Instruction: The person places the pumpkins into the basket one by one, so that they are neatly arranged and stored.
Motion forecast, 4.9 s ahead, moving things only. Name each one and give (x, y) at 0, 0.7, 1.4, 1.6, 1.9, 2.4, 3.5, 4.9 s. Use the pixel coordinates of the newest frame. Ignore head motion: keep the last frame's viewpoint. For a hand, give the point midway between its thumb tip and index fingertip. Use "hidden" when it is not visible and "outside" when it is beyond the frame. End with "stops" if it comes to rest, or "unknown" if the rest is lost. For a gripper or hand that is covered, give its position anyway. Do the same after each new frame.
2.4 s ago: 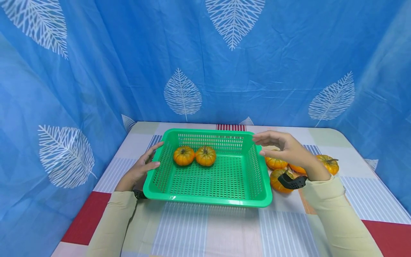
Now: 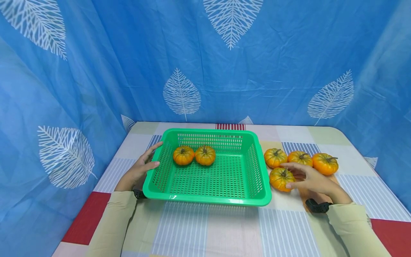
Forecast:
small orange pumpkin: (281, 179) (282, 179) (284, 176) (286, 174) (286, 169) (283, 163) (259, 156) (226, 147)
right hand: (285, 176) (285, 178) (288, 174) (289, 172) (291, 168) (288, 162) (262, 155) (229, 144)

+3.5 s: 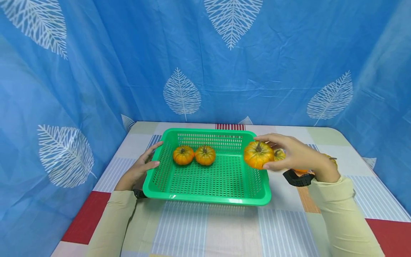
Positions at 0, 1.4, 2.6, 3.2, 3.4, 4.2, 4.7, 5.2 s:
small orange pumpkin: (259, 155) (226, 146) (224, 150) (226, 156) stops
right hand: (262, 154) (229, 144) (227, 149) (228, 154) (228, 156) (227, 155) (228, 151) (229, 146)

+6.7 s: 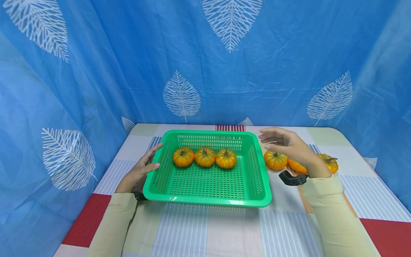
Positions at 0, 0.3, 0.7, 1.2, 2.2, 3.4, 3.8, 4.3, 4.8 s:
small orange pumpkin: (328, 163) (328, 163) (328, 163) (328, 163) (328, 163) (327, 165) (329, 163) (331, 156) (328, 150)
right hand: (264, 139) (276, 137) (292, 137) (315, 137) (345, 150) (334, 161) (336, 159) (336, 152) (332, 146)

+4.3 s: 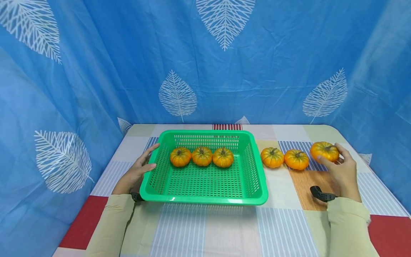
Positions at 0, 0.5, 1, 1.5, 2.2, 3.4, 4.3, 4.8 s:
small orange pumpkin: (324, 153) (320, 147) (311, 144) (300, 141) (281, 143) (255, 156) (230, 158) (214, 161)
right hand: (331, 148) (327, 143) (317, 139) (305, 137) (286, 140) (260, 155) (232, 157) (216, 159)

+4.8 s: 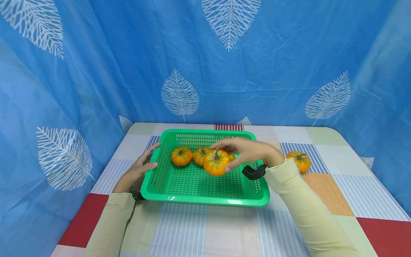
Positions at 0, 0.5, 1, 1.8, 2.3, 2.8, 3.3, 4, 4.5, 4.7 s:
small orange pumpkin: (217, 162) (209, 162) (199, 167) (189, 176) (183, 178) (177, 177) stops
right hand: (218, 160) (210, 160) (200, 165) (190, 173) (183, 176) (178, 174) (176, 173) (182, 163) (186, 155) (189, 151)

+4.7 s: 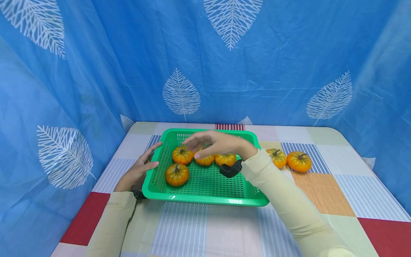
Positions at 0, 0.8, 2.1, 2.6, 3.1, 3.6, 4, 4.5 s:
right hand: (190, 151) (217, 134) (273, 134) (288, 134) (298, 136) (311, 138) (317, 142) (309, 153)

